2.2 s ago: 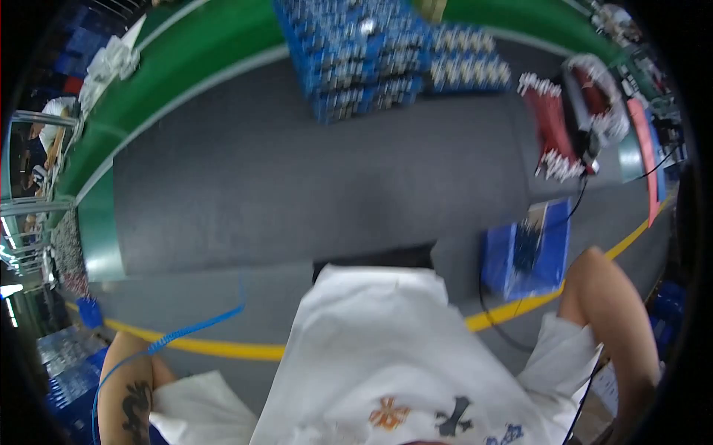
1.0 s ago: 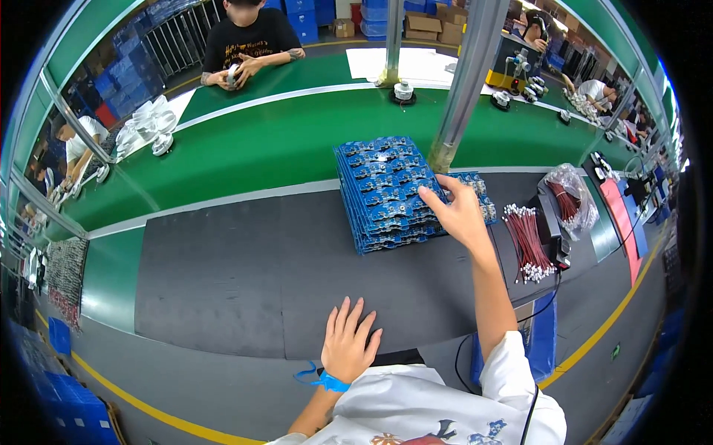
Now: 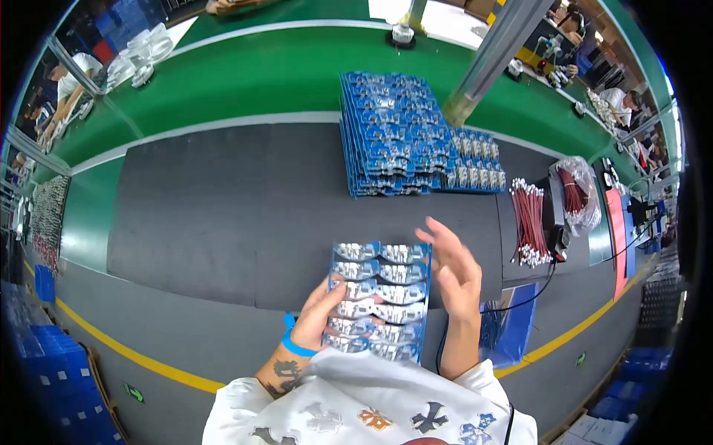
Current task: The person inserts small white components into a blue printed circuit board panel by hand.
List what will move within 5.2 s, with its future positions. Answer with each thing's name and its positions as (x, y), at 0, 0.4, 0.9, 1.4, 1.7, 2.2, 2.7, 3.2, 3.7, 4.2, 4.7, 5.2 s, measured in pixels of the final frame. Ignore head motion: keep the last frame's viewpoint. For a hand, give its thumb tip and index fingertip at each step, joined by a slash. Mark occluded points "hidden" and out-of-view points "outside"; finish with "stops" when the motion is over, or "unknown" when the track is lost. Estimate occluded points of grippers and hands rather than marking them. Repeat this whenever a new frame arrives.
blue circuit board panel: (378, 300) (371, 297) (356, 269) (372, 315) (337, 280) (314, 291) (336, 283) (335, 271) (359, 281) (344, 269) (351, 257) (360, 254)
left hand: (342, 286)/(362, 278) (326, 289)/(350, 286) (332, 320)/(337, 287) (320, 312)/(360, 311) (332, 323)/(342, 287) (337, 322)/(312, 287) (344, 297)/(348, 281) (343, 285)/(352, 268) (357, 289)/(346, 275) (343, 291)/(341, 273) (347, 288)/(347, 262) (348, 289)/(347, 257)
right hand: (442, 271)/(436, 243) (421, 275)/(405, 278) (427, 281)/(414, 260) (398, 277)/(393, 257) (423, 275)/(428, 264) (352, 303)/(355, 292) (355, 285)/(356, 271) (356, 277)/(357, 263) (358, 278)/(359, 264) (371, 272)/(373, 262) (357, 277)/(359, 264) (355, 276)/(357, 261)

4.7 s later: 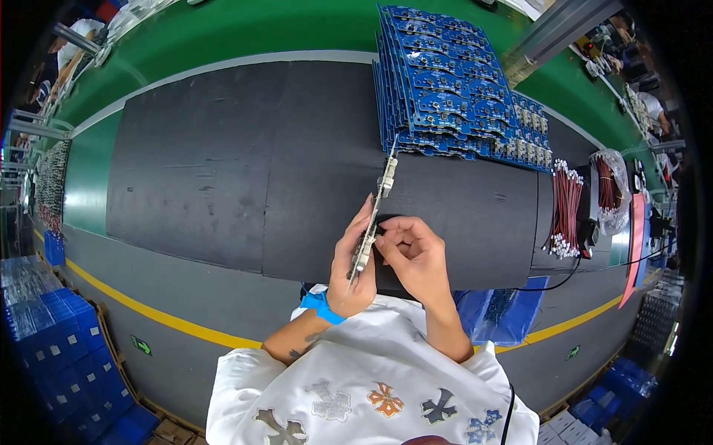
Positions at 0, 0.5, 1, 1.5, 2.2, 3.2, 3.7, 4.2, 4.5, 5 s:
blue circuit board panel: (374, 217) (385, 216) (371, 210) (384, 211) (366, 210) (373, 195) (365, 212) (379, 216) (404, 225) (365, 215)
left hand: (367, 254)/(371, 225) (369, 255)/(372, 221) (367, 255)/(366, 220) (370, 253)/(372, 220) (365, 254)/(362, 222) (373, 246)/(372, 209) (359, 262)/(362, 232) (366, 261)/(370, 235) (388, 261)/(390, 236) (356, 257)/(361, 232)
right hand: (380, 242)/(383, 228) (378, 241)/(382, 223) (379, 242)/(382, 227) (379, 242)/(382, 223) (402, 238)/(403, 228) (402, 232)/(401, 233) (373, 247)/(370, 242) (377, 252)/(373, 252) (393, 256)/(390, 258) (401, 245)/(402, 245)

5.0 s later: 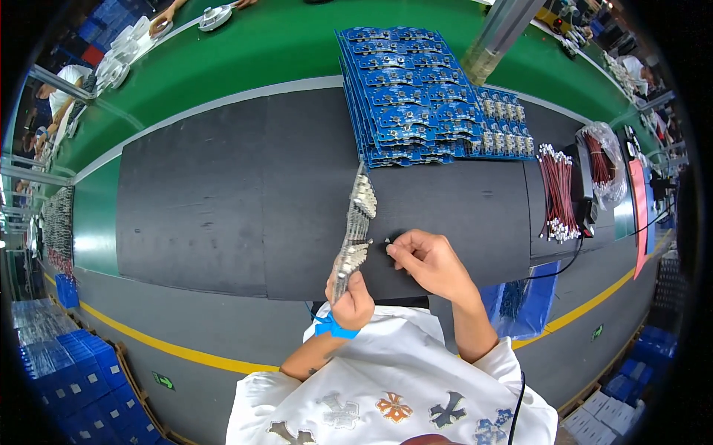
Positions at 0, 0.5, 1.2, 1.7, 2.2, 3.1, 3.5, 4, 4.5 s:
blue circuit board panel: (355, 231) (371, 234) (385, 237) (353, 231) (380, 234) (395, 240) (358, 231) (346, 249) (353, 262)
left hand: (353, 272)/(354, 248) (360, 275)/(358, 252) (385, 275)/(365, 247) (347, 269)/(349, 249) (368, 276)/(364, 254) (375, 269)/(366, 247) (353, 270)/(354, 251) (357, 285)/(335, 258) (365, 287)/(353, 267)
right hand: (394, 254)/(396, 255) (376, 267)/(374, 267) (385, 270)/(380, 271) (402, 254)/(403, 255) (381, 272)/(378, 272) (401, 285)/(395, 287) (407, 241)/(407, 239) (388, 231)/(390, 214) (387, 228)/(389, 215)

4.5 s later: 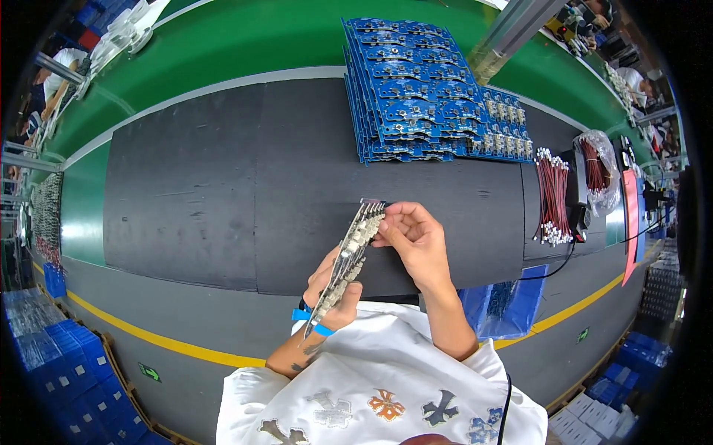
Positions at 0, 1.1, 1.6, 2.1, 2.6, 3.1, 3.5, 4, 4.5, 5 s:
blue circuit board panel: (348, 258) (355, 258) (350, 252) (368, 259) (364, 256) (350, 244) (346, 247) (356, 247) (380, 261) (358, 242)
left hand: (360, 284)/(348, 263) (362, 269)/(355, 259) (358, 265)/(354, 252) (365, 267)/(361, 254) (366, 268)/(360, 255) (359, 263)/(352, 248) (357, 262)/(351, 248) (357, 263)/(354, 250) (369, 265)/(368, 257) (362, 264)/(358, 247)
right hand: (384, 224)/(386, 211) (395, 232)/(400, 217) (390, 232)/(393, 223) (391, 232)/(396, 223) (389, 230)/(394, 215) (395, 238)/(398, 222) (387, 284)/(394, 236) (392, 232)/(396, 218) (396, 233)/(399, 219) (394, 240)/(396, 228)

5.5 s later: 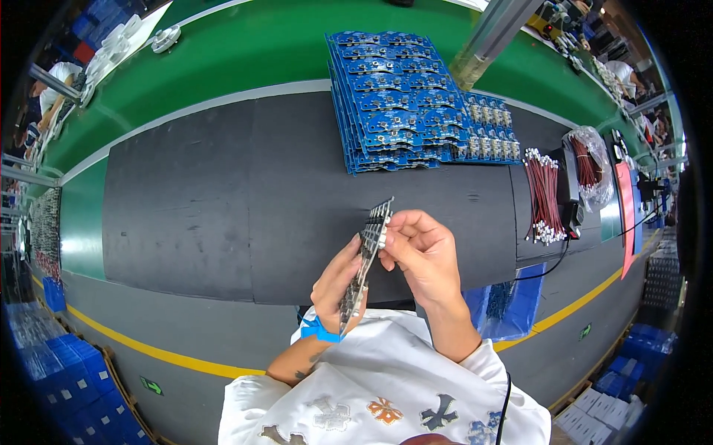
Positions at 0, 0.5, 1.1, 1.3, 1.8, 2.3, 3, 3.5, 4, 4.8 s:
blue circuit board panel: (368, 256) (376, 263) (366, 252) (367, 253) (371, 257) (376, 261) (380, 264) (326, 256) (300, 250) (305, 238)
pile of small white components: (377, 242) (377, 242) (377, 242) (377, 242) (377, 242) (377, 242) (377, 242) (377, 242) (377, 239) (403, 229)
left hand: (363, 275)/(360, 254) (361, 270)/(364, 258) (359, 274)/(359, 253) (361, 275)/(360, 252) (362, 269)/(361, 255) (363, 268)/(363, 254) (372, 276)/(364, 255) (343, 272)/(326, 258) (328, 269)/(291, 252) (319, 278)/(294, 245)
right hand: (388, 236)/(388, 223) (393, 235)/(392, 226) (402, 228)/(397, 228) (391, 228)/(385, 226) (396, 227)/(389, 237) (404, 229)/(397, 239) (416, 232)/(414, 244) (395, 245)/(398, 241) (386, 249)/(386, 231) (411, 241)/(412, 217)

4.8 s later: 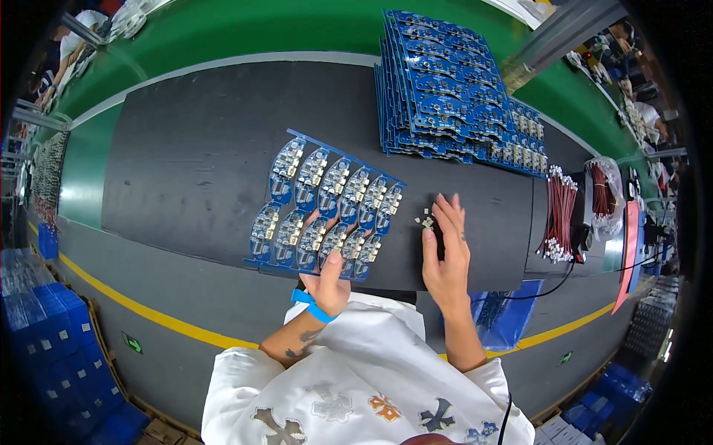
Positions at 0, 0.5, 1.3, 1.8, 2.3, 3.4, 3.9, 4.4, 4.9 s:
blue circuit board panel: (326, 211) (343, 238) (371, 247) (381, 248) (382, 244) (386, 232) (383, 221) (393, 222) (390, 221)
left hand: (336, 255)/(314, 216) (366, 290)/(339, 242) (381, 267)/(384, 254) (385, 270)/(382, 248) (383, 264)/(379, 237) (381, 265)/(381, 236) (380, 261)/(382, 230) (382, 261)/(388, 230) (383, 260)/(391, 229)
right hand: (431, 233)/(437, 209) (395, 261)/(402, 231) (395, 250)/(397, 228) (394, 249)/(394, 230) (396, 243)/(400, 221) (398, 241)/(408, 211) (400, 243)/(412, 211) (400, 242)/(409, 211) (405, 238)/(414, 212)

